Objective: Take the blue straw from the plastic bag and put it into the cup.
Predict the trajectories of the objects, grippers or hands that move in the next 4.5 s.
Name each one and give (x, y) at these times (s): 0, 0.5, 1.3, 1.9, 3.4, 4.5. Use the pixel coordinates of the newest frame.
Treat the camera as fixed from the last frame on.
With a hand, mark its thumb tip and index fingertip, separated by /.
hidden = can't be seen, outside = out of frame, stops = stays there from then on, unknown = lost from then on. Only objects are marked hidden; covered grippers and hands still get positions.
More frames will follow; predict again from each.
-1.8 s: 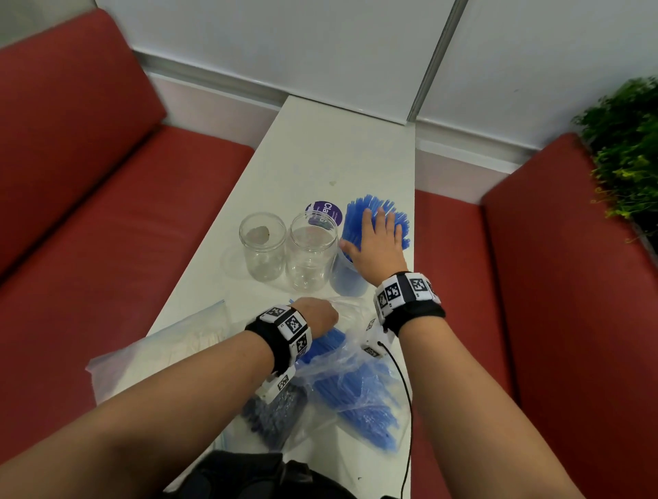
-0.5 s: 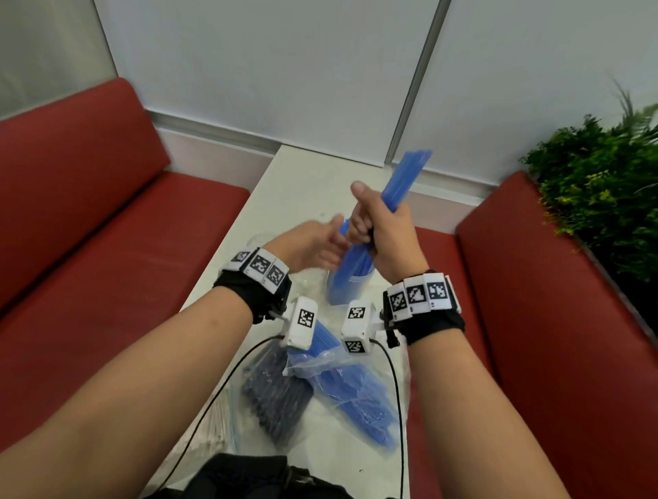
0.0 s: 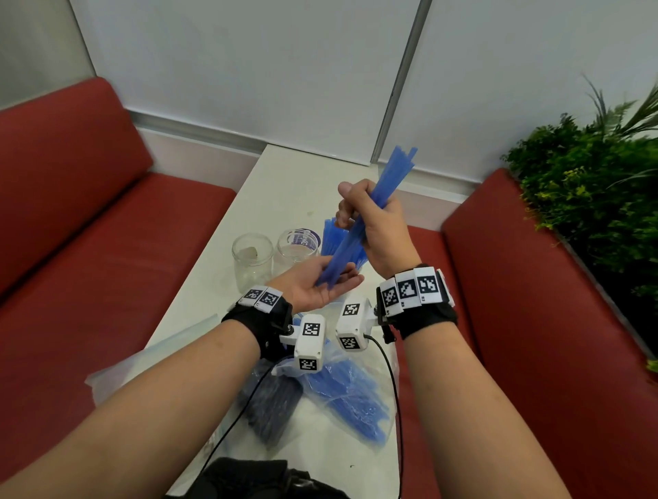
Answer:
bunch of blue straws: (368, 214) (368, 220) (361, 229) (347, 240) hidden hidden
bunch of blue straws: hidden hidden hidden hidden (330, 273) (369, 200)
left hand: (346, 264)/(355, 271) (336, 245)/(339, 257) (320, 280)/(325, 286) (313, 332)/(314, 331) (375, 195)/(345, 206) (337, 240)/(350, 250)
right hand: (342, 188)/(355, 206) (351, 191)/(362, 223) (355, 221)/(358, 224) (339, 228)/(345, 227) (307, 269)/(319, 288) (341, 176)/(349, 185)

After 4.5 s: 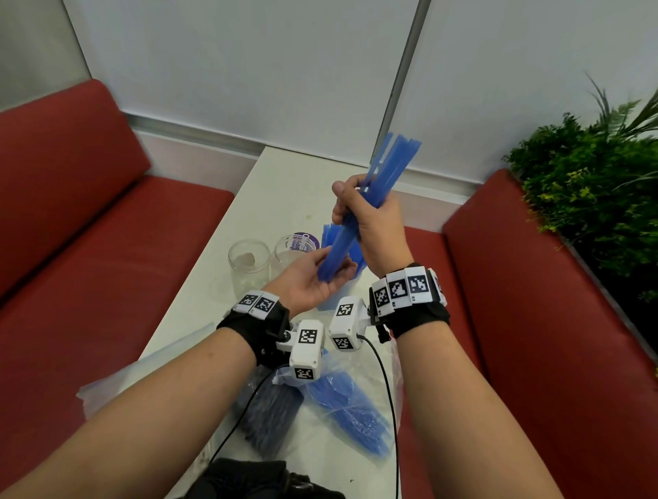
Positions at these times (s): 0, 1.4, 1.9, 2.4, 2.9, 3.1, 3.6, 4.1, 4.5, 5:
clear plastic bag: (344, 399) (344, 399) (344, 399) (344, 399) (319, 405) (317, 401) (341, 409) stops
bunch of blue straws: (367, 208) (354, 243) hidden hidden hidden hidden hidden hidden hidden hidden
bunch of blue straws: hidden hidden hidden hidden hidden (308, 353) (326, 333) (324, 298) (318, 277) (328, 225)
left hand: (335, 248)/(348, 259) (327, 281)/(332, 288) (324, 279)/(331, 283) (316, 296)/(321, 306) (291, 365)/(292, 365) (284, 359)/(283, 361) (295, 326)/(301, 330) (342, 331)/(334, 323) (336, 284)/(328, 300) (361, 248)/(341, 269)
right hand: (337, 184)/(346, 193) (349, 238)/(353, 240) (327, 240)/(342, 218) (333, 266)/(329, 270) (319, 369)/(321, 361) (310, 354)/(314, 350) (321, 313)/(315, 309) (319, 274)/(314, 271) (329, 238)/(321, 236) (346, 273)/(309, 292)

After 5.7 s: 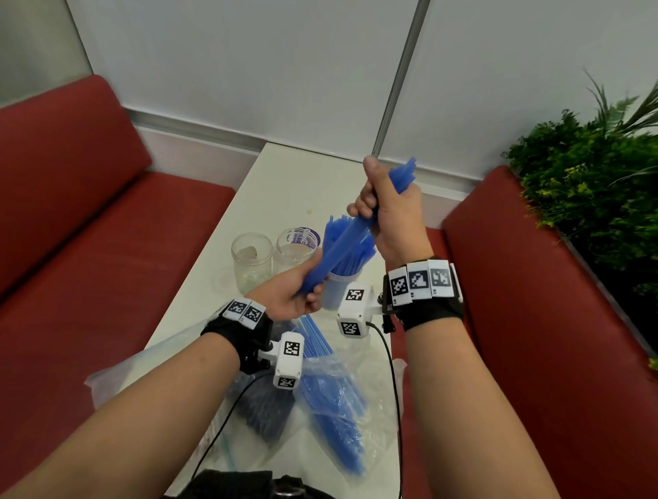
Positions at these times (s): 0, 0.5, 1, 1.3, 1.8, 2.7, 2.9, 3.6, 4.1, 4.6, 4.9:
clear plastic bag: (341, 401) (341, 401) (341, 401) (341, 401) (341, 401) (341, 401) (341, 401) (341, 401) (322, 385) (335, 400) (335, 400)
bunch of blue straws: (359, 226) (340, 231) (345, 228) (355, 229) (363, 228) hidden hidden hidden hidden hidden hidden
bunch of blue straws: hidden hidden hidden hidden hidden hidden hidden hidden hidden (324, 311) (349, 260)
left hand: (323, 248)/(329, 279) (321, 264)/(327, 275) (315, 261)/(315, 268) (322, 261)/(328, 264) (316, 271)/(328, 259) (316, 271)/(332, 268) (316, 272)/(332, 268) (326, 317)/(333, 322) (305, 333)/(304, 332) (354, 267)/(327, 278) (309, 215)/(323, 232)
right hand: (364, 162)/(375, 192) (320, 201)/(337, 219) (330, 214)/(334, 223) (347, 219)/(348, 219) (357, 220)/(358, 221) (329, 238)/(332, 221) (339, 216)/(340, 206) (338, 239)/(328, 237) (309, 357)/(307, 349) (303, 301)/(313, 317) (325, 233)/(335, 249)

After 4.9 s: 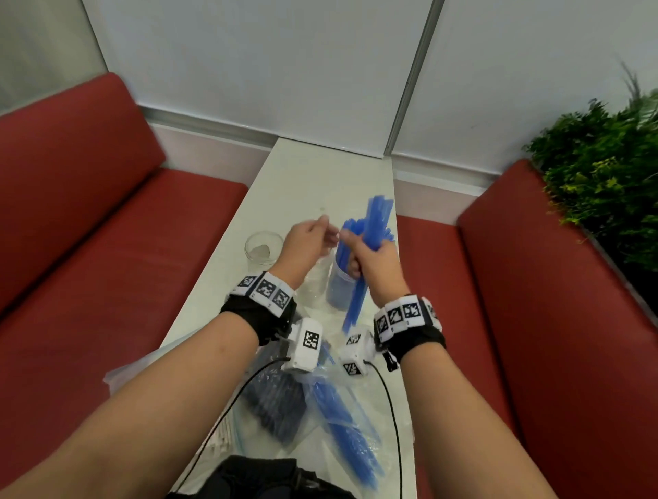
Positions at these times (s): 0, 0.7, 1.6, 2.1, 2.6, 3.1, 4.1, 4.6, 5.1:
clear plastic bag: (337, 406) (337, 406) (337, 406) (337, 406) (337, 406) (338, 413) (333, 424) (346, 412) (346, 412)
bunch of blue straws: (366, 262) (377, 226) (384, 229) (372, 240) hidden hidden hidden hidden hidden
bunch of blue straws: hidden hidden hidden hidden hidden hidden (346, 358) (359, 250) (356, 246)
left hand: (325, 215)/(339, 233) (344, 264)/(345, 277) (341, 267)/(347, 273) (340, 269)/(346, 271) (339, 271)/(352, 267) (323, 387)/(322, 369) (307, 370)/(310, 355) (322, 286)/(333, 303) (340, 295)/(349, 298)
right hand: (341, 234)/(352, 251) (353, 211)/(356, 224) (379, 224)/(381, 226) (362, 240)/(367, 242) (347, 241)/(362, 223) (327, 337)/(331, 336) (338, 344)/(335, 343) (361, 215)/(357, 213) (362, 200)/(363, 192)

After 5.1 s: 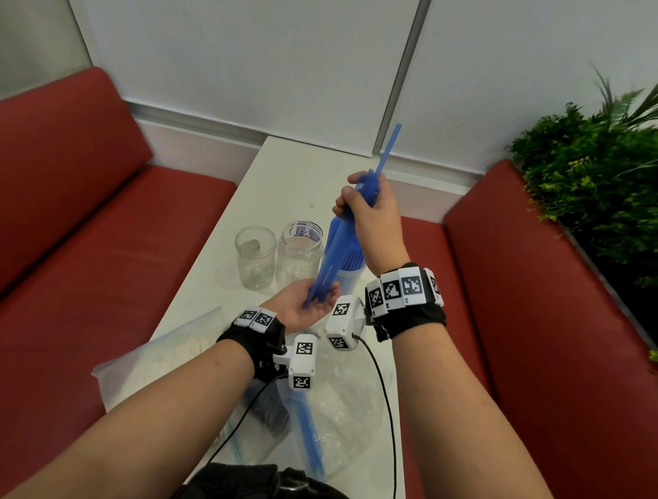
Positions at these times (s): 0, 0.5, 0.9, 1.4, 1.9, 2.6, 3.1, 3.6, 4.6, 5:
clear plastic bag: (337, 406) (337, 406) (337, 406) (337, 406) (337, 406) (337, 406) (313, 405) (294, 377) (324, 404) (324, 404)
bunch of blue straws: (344, 237) (347, 240) (355, 223) (365, 219) (354, 234) hidden hidden hidden hidden hidden
bunch of blue straws: (306, 427) (306, 427) (306, 427) (306, 427) (306, 427) (306, 427) (306, 427) (301, 378) (359, 224) (357, 234)
left hand: (329, 285)/(338, 287) (327, 280)/(330, 285) (330, 254)/(336, 264) (334, 258)/(339, 259) (334, 257)/(338, 259) (312, 262)/(313, 271) (284, 332)/(278, 330) (294, 306)/(307, 305) (316, 258)/(334, 273) (319, 254)/(318, 264)
right hand: (349, 191)/(351, 183) (336, 195)/(346, 209) (341, 197)/(349, 213) (354, 215)/(356, 215) (342, 234)/(349, 232) (332, 226)/(351, 207) (311, 347)/(317, 346) (308, 334)/(312, 339) (366, 171)/(368, 192) (338, 214)/(342, 230)

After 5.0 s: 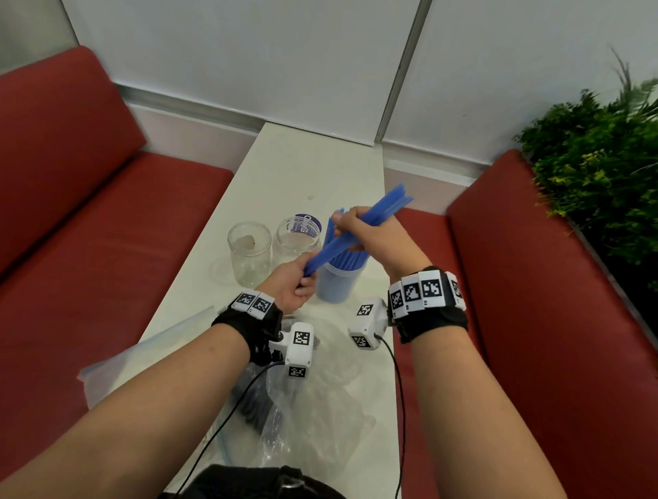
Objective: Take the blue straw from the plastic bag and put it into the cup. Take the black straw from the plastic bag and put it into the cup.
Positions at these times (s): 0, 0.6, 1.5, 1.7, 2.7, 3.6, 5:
clear plastic bag: (317, 406) (317, 406) (317, 406) (317, 406) (318, 275) (329, 234) (306, 200)
bunch of blue straws: (357, 231) (366, 222) hidden hidden hidden hidden hidden
left hand: (315, 255)/(314, 266) (329, 256)/(321, 261) (323, 263)/(323, 271) (333, 274)/(327, 287) (276, 166)/(275, 202) (253, 227)/(252, 225) (219, 163)/(229, 176)
right hand: (335, 216)/(340, 233) (361, 214)/(363, 218) (328, 226)/(348, 207) (350, 212)/(361, 193) (393, 254)/(390, 257) (412, 257)/(403, 259) (347, 244)/(345, 246)

